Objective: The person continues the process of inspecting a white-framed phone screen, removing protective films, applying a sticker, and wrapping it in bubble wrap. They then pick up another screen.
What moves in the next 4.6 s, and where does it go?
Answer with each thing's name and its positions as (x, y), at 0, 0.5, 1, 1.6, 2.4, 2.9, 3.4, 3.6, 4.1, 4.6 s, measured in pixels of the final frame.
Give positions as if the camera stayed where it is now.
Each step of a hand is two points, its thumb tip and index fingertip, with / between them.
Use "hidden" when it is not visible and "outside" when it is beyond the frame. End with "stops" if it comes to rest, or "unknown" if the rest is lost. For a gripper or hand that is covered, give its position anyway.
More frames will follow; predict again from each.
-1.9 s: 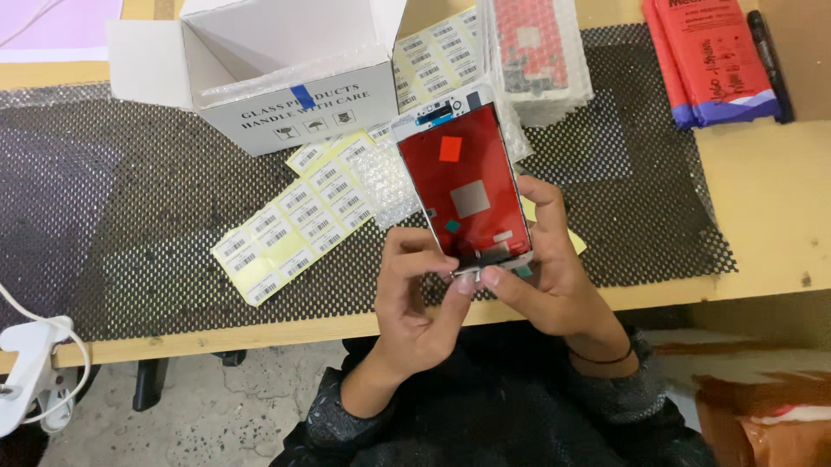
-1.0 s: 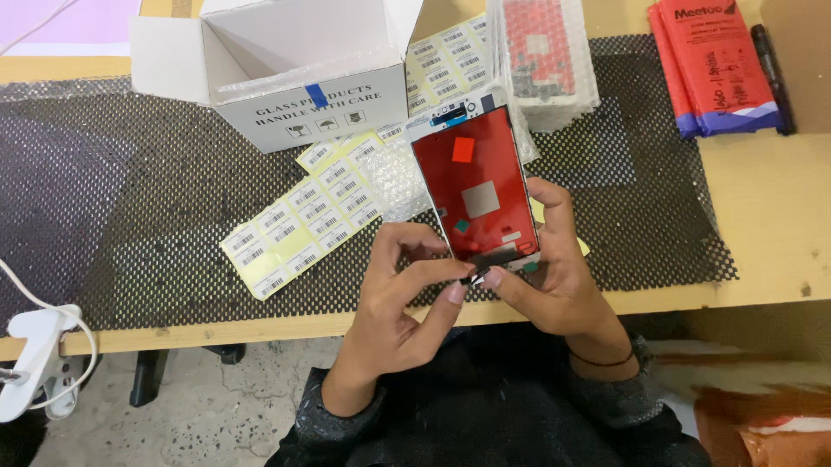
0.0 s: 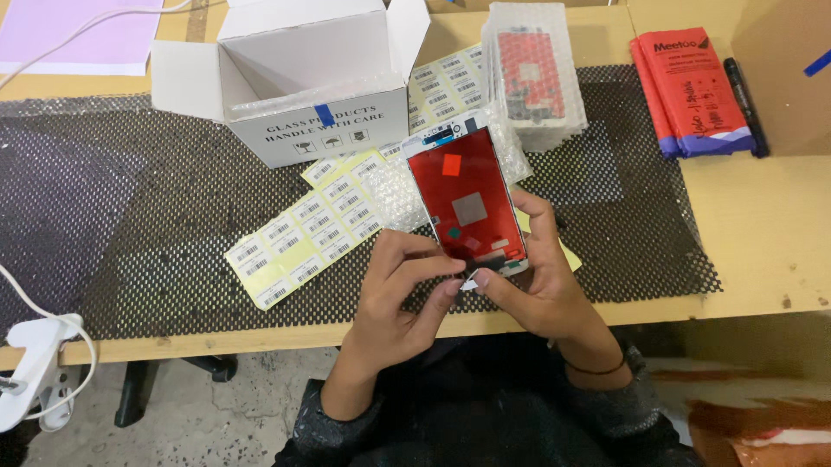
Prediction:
white-framed phone screen with red backing: (465, 198) (463, 198) (464, 196) (474, 200) (482, 202) (471, 193) (428, 180) (436, 179) (444, 183) (474, 196)
left hand: (457, 277)/(466, 264) (449, 286)/(451, 273) (448, 265)/(433, 255) (462, 254)/(435, 255) (463, 267)/(459, 234) (457, 250)/(459, 228) (419, 237)/(421, 218) (420, 235)/(424, 204) (416, 245)/(423, 203) (450, 276)/(446, 211)
right hand: (483, 275)/(502, 200) (480, 276)/(500, 201) (477, 272)/(500, 200) (479, 272)/(516, 202) (488, 272)/(525, 207) (475, 272)/(505, 199) (511, 228)/(492, 190) (478, 224)/(409, 280) (459, 266)/(426, 254) (456, 258)/(469, 241)

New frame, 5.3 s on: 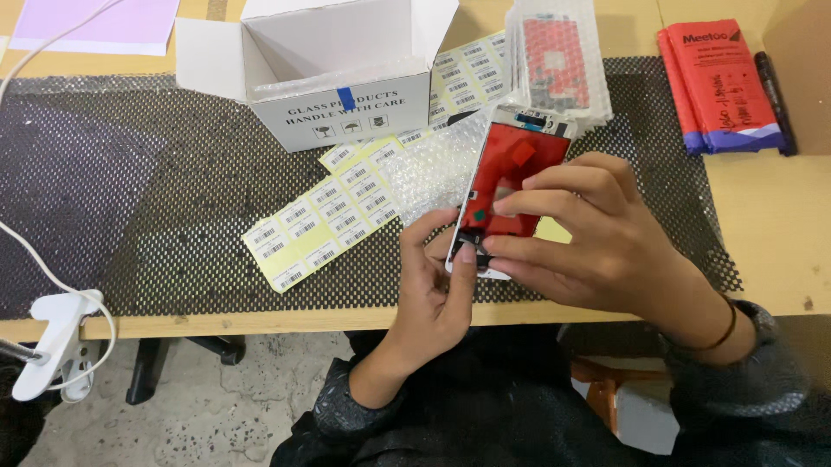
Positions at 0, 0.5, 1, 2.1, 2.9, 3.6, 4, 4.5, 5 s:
white-framed phone screen with red backing: (509, 189) (507, 193) (510, 200) (506, 215) (498, 198) (485, 172) (500, 178) (489, 183) (479, 178)
left hand: (468, 254)/(457, 215) (462, 256)/(464, 246) (462, 269)/(466, 259) (452, 284)/(458, 273) (444, 263)/(452, 253) (440, 256)/(439, 239) (439, 263)/(440, 230) (450, 234)/(422, 202) (441, 230)/(414, 202)
right hand: (487, 258)/(489, 241) (489, 251)/(485, 235) (489, 262)/(482, 255) (493, 279)/(493, 279) outside (524, 218)/(582, 79) (527, 218)/(569, 125) (514, 221)/(525, 173) (501, 220)/(475, 218)

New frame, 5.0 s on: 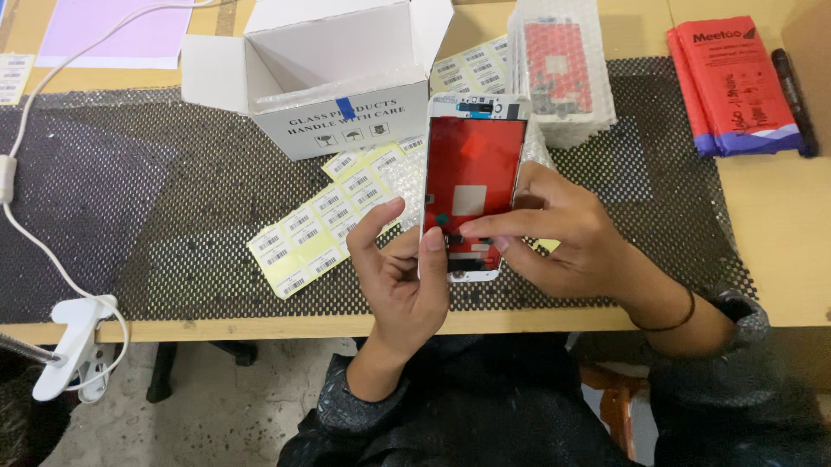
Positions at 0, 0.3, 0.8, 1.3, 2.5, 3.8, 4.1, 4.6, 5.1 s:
white-framed phone screen with red backing: (473, 188) (472, 187) (467, 190) (462, 186) (450, 174) (422, 167) (412, 174) (419, 183) (423, 184)
left hand: (434, 240)/(406, 212) (439, 239)/(409, 214) (430, 238)/(404, 219) (423, 232)/(401, 218) (461, 239)/(422, 212) (440, 236)/(398, 219) (432, 249)/(388, 237) (436, 264)/(388, 254) (438, 263)/(388, 251)
right hand: (497, 229)/(469, 228) (498, 229)/(472, 232) (495, 235)/(484, 226) (483, 245)/(480, 227) (492, 236)/(496, 236) (506, 269)/(506, 266) (494, 294)/(485, 295) (491, 303)/(482, 303) (493, 304)/(483, 305)

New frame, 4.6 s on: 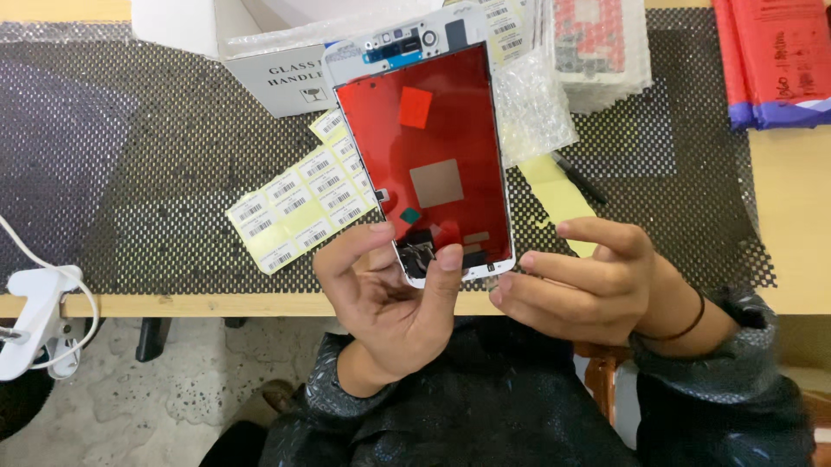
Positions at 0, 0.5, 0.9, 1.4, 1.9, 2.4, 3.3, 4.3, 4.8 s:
white-framed phone screen with red backing: (428, 153) (432, 155) (432, 156) (456, 151) (493, 156) (486, 157) (516, 182) stops
left hand: (445, 251)/(388, 240) (446, 250)/(389, 235) (442, 247)/(390, 238) (455, 236)/(411, 221) (483, 239)/(450, 216) (478, 232)/(445, 211) (488, 260)/(457, 217) (472, 251)/(456, 218) (474, 248)/(461, 214)
right hand: (503, 293)/(493, 293) (505, 295)/(493, 295) (504, 295)/(493, 295) (524, 309)/(511, 295) (528, 217)/(528, 221) (513, 221)/(557, 113) (507, 212)/(515, 198) (490, 224)/(486, 211) (509, 226)/(492, 213)

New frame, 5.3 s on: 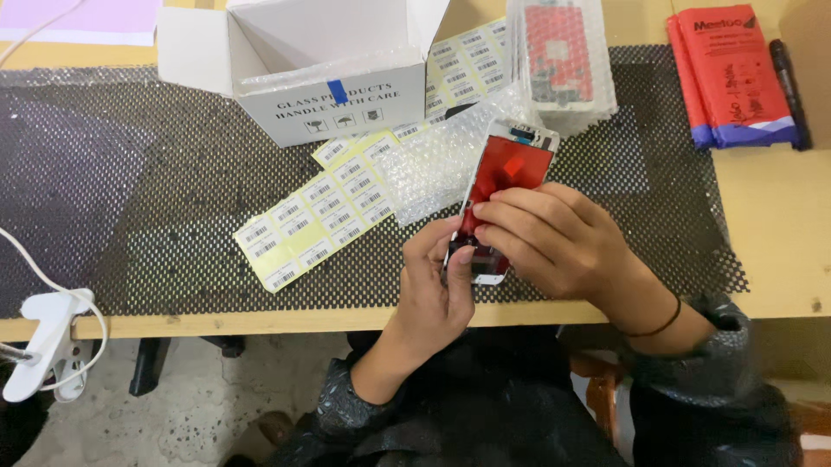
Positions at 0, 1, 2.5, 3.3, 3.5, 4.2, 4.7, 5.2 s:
white-framed phone screen with red backing: (503, 201) (500, 202) (488, 202) (489, 202) (477, 192) (487, 194) stops
left hand: (462, 251)/(453, 216) (458, 251)/(449, 221) (459, 244)/(445, 214) (452, 244)/(437, 215) (445, 241)/(430, 214) (443, 251)/(439, 213) (454, 248)/(436, 212) (459, 247)/(440, 215)
right hand: (491, 243)/(479, 225) (490, 229)/(483, 231) (491, 249)/(496, 251) (514, 249)/(523, 259) (521, 250)/(520, 244) (480, 247)/(494, 255) (484, 253)/(498, 260) (496, 259)/(505, 263)

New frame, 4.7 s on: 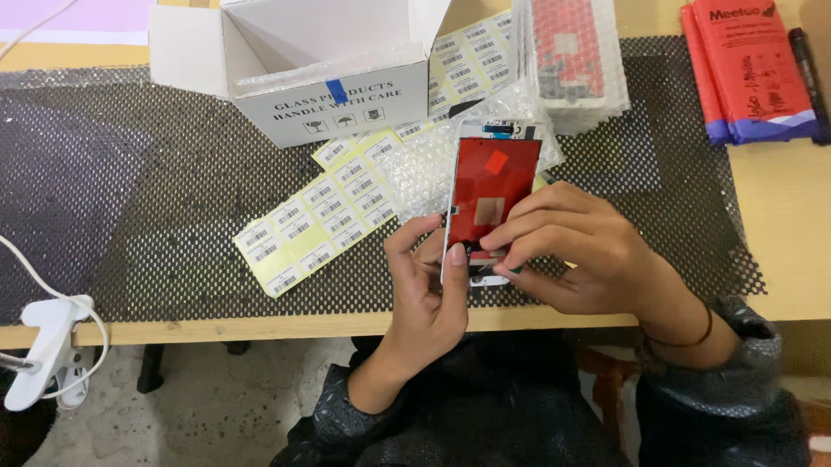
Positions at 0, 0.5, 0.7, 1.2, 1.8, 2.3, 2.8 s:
right hand: (490, 262)/(505, 270) (502, 269)/(513, 273) (508, 271)/(517, 261) (501, 259)/(499, 257) (504, 269)/(503, 269) (487, 264)/(468, 246) (476, 259)/(475, 204)

